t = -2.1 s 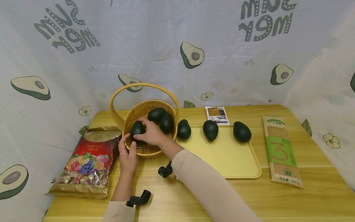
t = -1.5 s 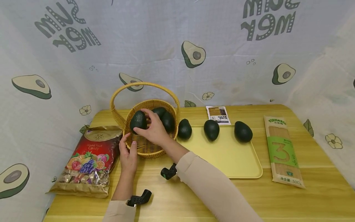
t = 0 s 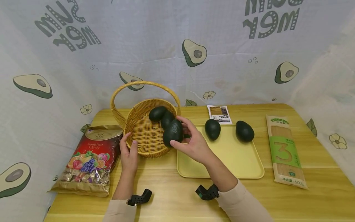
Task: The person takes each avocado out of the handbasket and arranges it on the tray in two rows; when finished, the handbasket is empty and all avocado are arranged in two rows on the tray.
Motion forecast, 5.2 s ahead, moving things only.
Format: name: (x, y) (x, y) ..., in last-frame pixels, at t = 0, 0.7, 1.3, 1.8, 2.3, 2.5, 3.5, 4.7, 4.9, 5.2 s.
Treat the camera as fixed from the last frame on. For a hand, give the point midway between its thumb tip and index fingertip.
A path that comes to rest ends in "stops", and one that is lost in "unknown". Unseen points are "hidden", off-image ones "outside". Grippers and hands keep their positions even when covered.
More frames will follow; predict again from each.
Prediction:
dark green avocado: (173, 133) (183, 148) (185, 162) (185, 163) (187, 162) (188, 162) (185, 163) stops
right hand: (180, 131) (189, 145) (188, 157) (188, 158) (189, 157) (190, 157) (190, 153) (161, 116) stops

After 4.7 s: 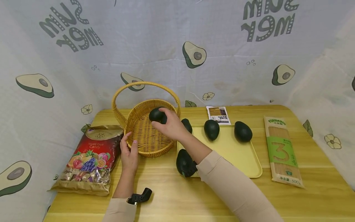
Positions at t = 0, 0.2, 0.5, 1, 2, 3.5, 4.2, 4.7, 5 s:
dark green avocado: hidden hidden hidden (158, 130) (154, 130) (196, 143) (213, 153) (217, 161) (218, 163)
right hand: (162, 116) (160, 113) (160, 114) (157, 127) (157, 127) (202, 139) (218, 150) (222, 158) (223, 159)

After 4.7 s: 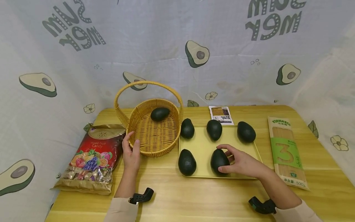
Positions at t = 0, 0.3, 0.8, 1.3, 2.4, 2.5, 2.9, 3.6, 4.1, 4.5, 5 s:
dark green avocado: (220, 162) (221, 164) (219, 163) (220, 163) (215, 155) stops
right hand: (224, 159) (226, 160) (222, 158) (225, 159) (185, 125) (179, 123) (162, 116) (160, 111) (160, 115) stops

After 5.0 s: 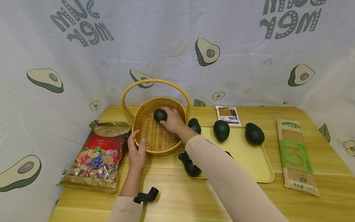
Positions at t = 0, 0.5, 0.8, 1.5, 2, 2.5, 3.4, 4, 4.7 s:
dark green avocado: (161, 115) (159, 115) (154, 114) (156, 118) (166, 122) (177, 126) (209, 127) (235, 135) (251, 155)
right hand: (166, 114) (165, 113) (159, 112) (161, 116) (171, 119) (181, 121) (213, 122) (241, 128) (256, 151)

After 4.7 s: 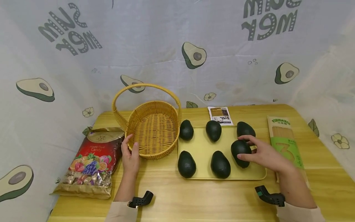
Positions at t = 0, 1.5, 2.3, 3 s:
dark green avocado: (241, 153) (256, 162) (256, 164) (253, 166)
right hand: (245, 148) (259, 154) stops

